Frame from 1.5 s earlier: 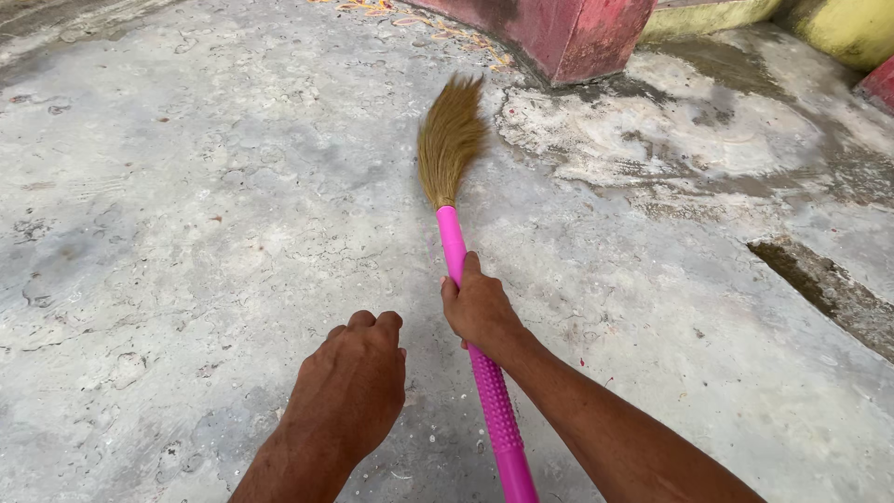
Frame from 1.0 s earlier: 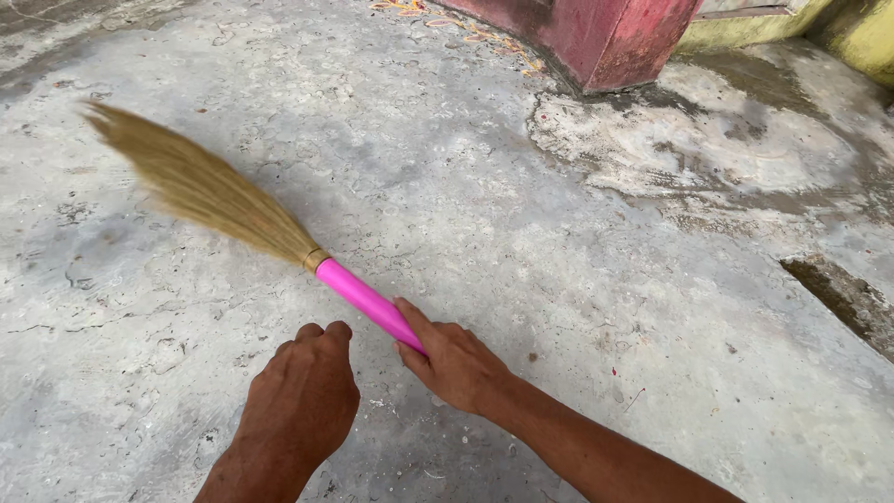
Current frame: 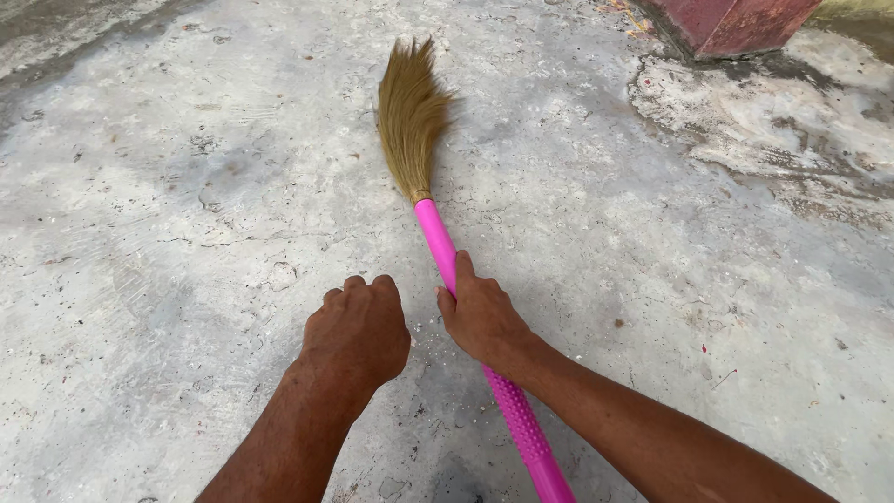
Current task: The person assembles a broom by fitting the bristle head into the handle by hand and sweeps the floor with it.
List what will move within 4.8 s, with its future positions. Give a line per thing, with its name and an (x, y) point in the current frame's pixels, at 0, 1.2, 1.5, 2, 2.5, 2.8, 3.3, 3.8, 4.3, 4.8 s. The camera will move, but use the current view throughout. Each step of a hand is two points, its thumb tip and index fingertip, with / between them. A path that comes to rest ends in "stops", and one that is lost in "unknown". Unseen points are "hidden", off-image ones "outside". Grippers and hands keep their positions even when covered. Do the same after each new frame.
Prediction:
grass broom with pink handle: (434, 231) (321, 254) (505, 215) (351, 194) (394, 198) (519, 117) (440, 107) (409, 113) (362, 113) (385, 67)
left hand: (393, 333)/(376, 313) (375, 296)/(374, 297) (444, 307)/(439, 302) (461, 277)/(444, 233) (454, 275)/(443, 244) (434, 240)/(444, 219) (458, 188)/(464, 146) (445, 155)/(454, 117) (388, 181)/(396, 151) (378, 208)/(388, 172)
right hand: (439, 291)/(459, 265) (416, 324)/(406, 284) (491, 262)/(505, 250) (433, 227)/(428, 230) (472, 257)/(481, 244) (512, 180)/(528, 178) (481, 164)/(480, 144) (447, 166)/(450, 152) (382, 168)/(396, 161) (401, 142)/(411, 121)

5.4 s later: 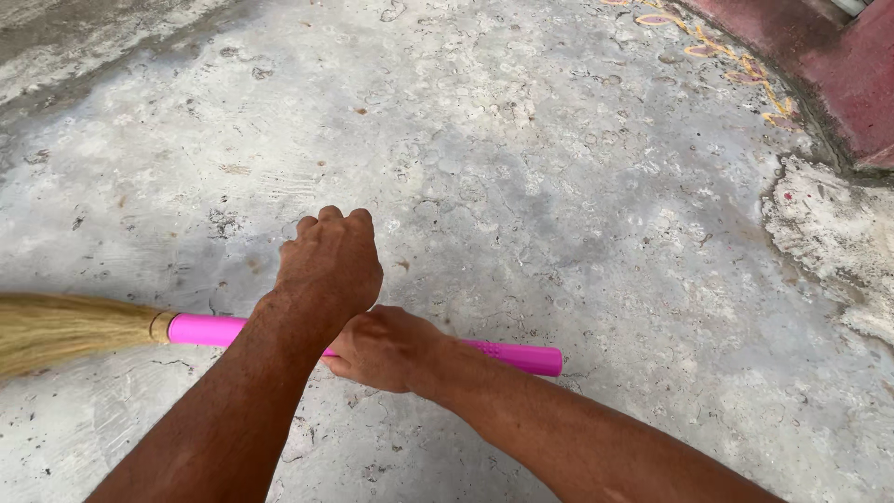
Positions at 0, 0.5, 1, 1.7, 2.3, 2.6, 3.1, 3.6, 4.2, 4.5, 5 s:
grass broom with pink handle: (193, 330) (307, 249) (301, 131) (199, 31) (97, 63) (26, 111) (112, 216) (244, 158) (231, 242) (149, 314) (161, 214)
left hand: (355, 264)/(351, 246) (327, 341)/(334, 335) (369, 244)/(381, 212) (295, 134)/(291, 106) (195, 118)/(181, 93) (168, 142)/(172, 144) (278, 177)/(259, 180) (288, 212)/(324, 192) (241, 362)/(261, 302) (188, 358)/(202, 335) (175, 303)/(182, 261)
right hand: (333, 362)/(348, 350) (334, 335)/(350, 313) (360, 248)/(377, 238) (298, 153)/(311, 143) (176, 117)/(188, 130) (192, 129)/(174, 119) (257, 217)/(267, 215) (327, 223)/(346, 216) (294, 313)/(317, 298) (264, 346)/(279, 326) (230, 263)/(240, 231)

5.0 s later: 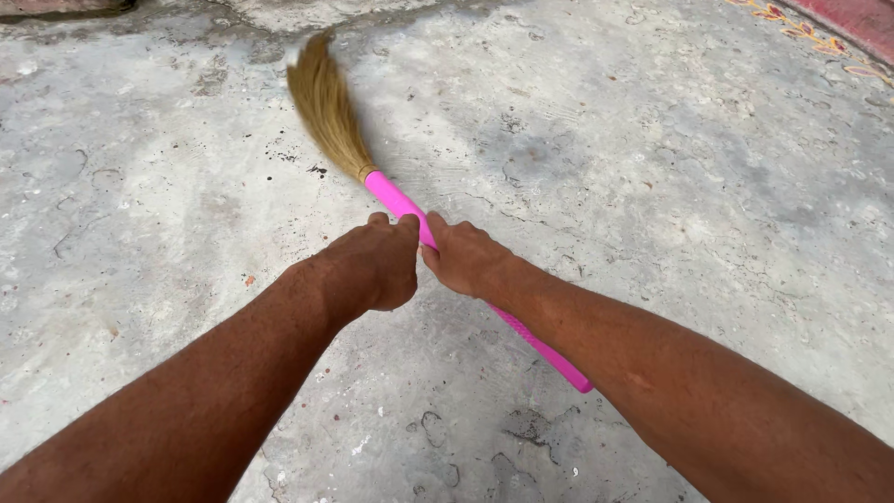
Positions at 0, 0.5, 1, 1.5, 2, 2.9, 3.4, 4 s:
grass broom with pink handle: (387, 193) (379, 256) (356, 394) (444, 470) (316, 449) outside outside outside
left hand: (394, 272)/(401, 237) (392, 347)/(397, 346) (440, 460)/(444, 433) outside outside outside outside outside
right hand: (428, 251)/(436, 226) (437, 370)/(446, 328) (450, 493)/(466, 494) outside/(482, 497) outside outside outside outside

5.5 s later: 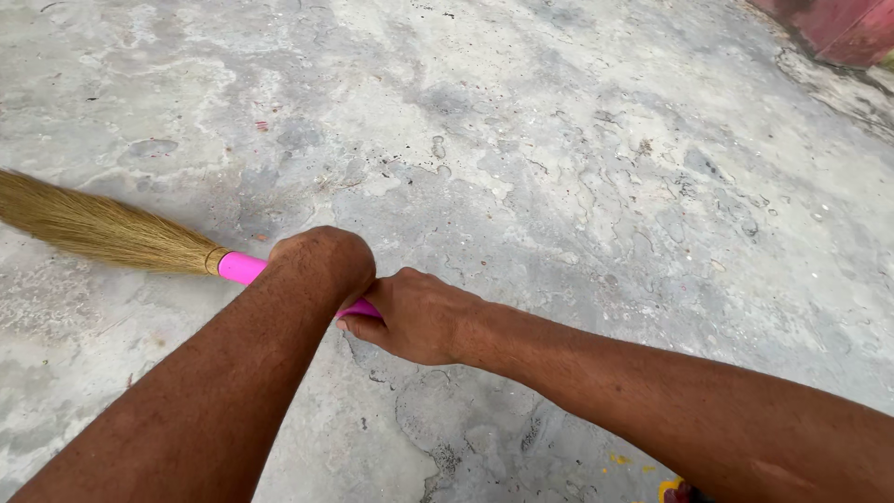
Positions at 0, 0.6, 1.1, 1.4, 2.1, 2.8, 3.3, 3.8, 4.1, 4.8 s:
grass broom with pink handle: (243, 268) (494, 285) (353, 360) (435, 337) outside outside outside outside outside outside
left hand: (346, 290)/(342, 262) (484, 354)/(475, 340) (448, 470)/(442, 448) (419, 496)/(417, 467) outside outside outside outside unknown
right hand: (349, 324)/(373, 333) (525, 394)/(529, 389) (426, 458)/(432, 454) (445, 443)/(455, 433) outside outside outside outside outside outside

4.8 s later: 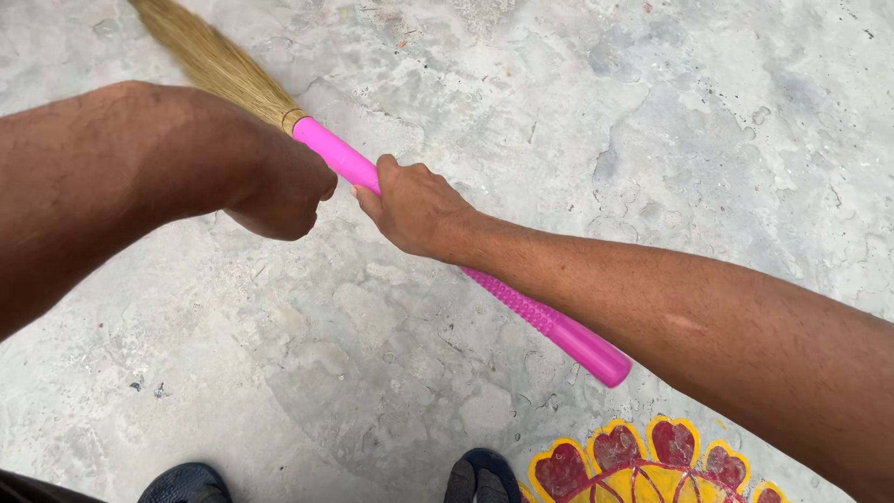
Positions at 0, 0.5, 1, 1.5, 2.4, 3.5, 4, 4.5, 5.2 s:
grass broom with pink handle: (324, 144) (230, 200) (251, 165) (323, 67) (207, 134) (178, 92) (123, 12) outside outside
left hand: (287, 211)/(300, 194) (291, 196)/(300, 204) (316, 205)/(328, 202) (296, 175)/(312, 174) (252, 171)/(255, 141) (181, 196)/(179, 187) (138, 165)/(150, 126) (132, 144)/(128, 116) (279, 21)/(287, 8)
right hand: (354, 193)/(385, 198) (297, 238)/(335, 239) (333, 241)/(368, 243) (343, 147)/(380, 147) (300, 206)/(326, 194) (235, 177)/(249, 124) (162, 92)/(198, 84) (183, 57)/(220, 62) (302, 22)/(326, 46)

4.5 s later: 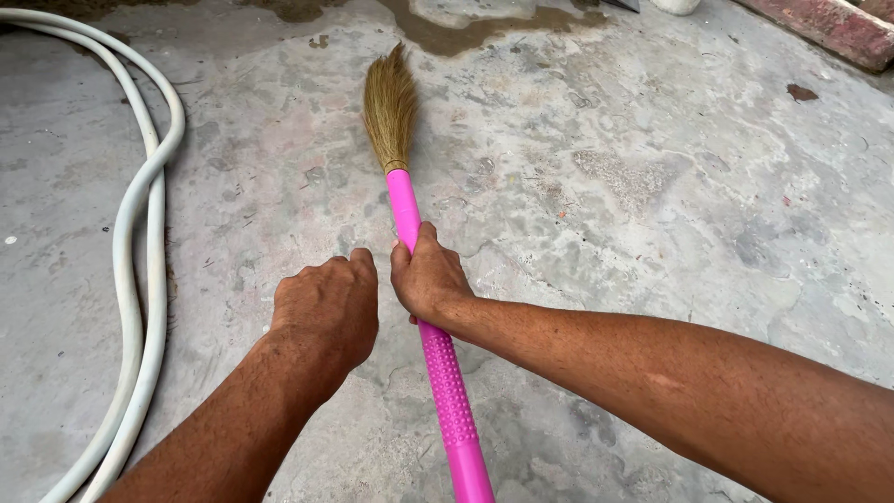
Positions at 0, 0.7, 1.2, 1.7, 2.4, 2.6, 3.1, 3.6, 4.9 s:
grass broom with pink handle: (404, 201) (486, 181) (564, 186) (599, 155) (633, 197) (666, 241) (633, 301) (574, 328) (673, 251)
left hand: (344, 314)/(344, 289) (467, 219)/(469, 206) (520, 201)/(510, 206) (577, 190)/(590, 157) (634, 252)/(610, 266) (605, 258)/(596, 261) (546, 266)/(540, 256) (528, 295)/(501, 266) (540, 252)/(528, 246)
right hand: (395, 246)/(413, 245) (471, 211)/(479, 225) (536, 224)/(535, 243) (546, 168)/(553, 185) (604, 231)/(607, 249) (629, 266)/(632, 295) (598, 302)/(576, 328) (522, 334)/(531, 354) (623, 266)/(637, 289)

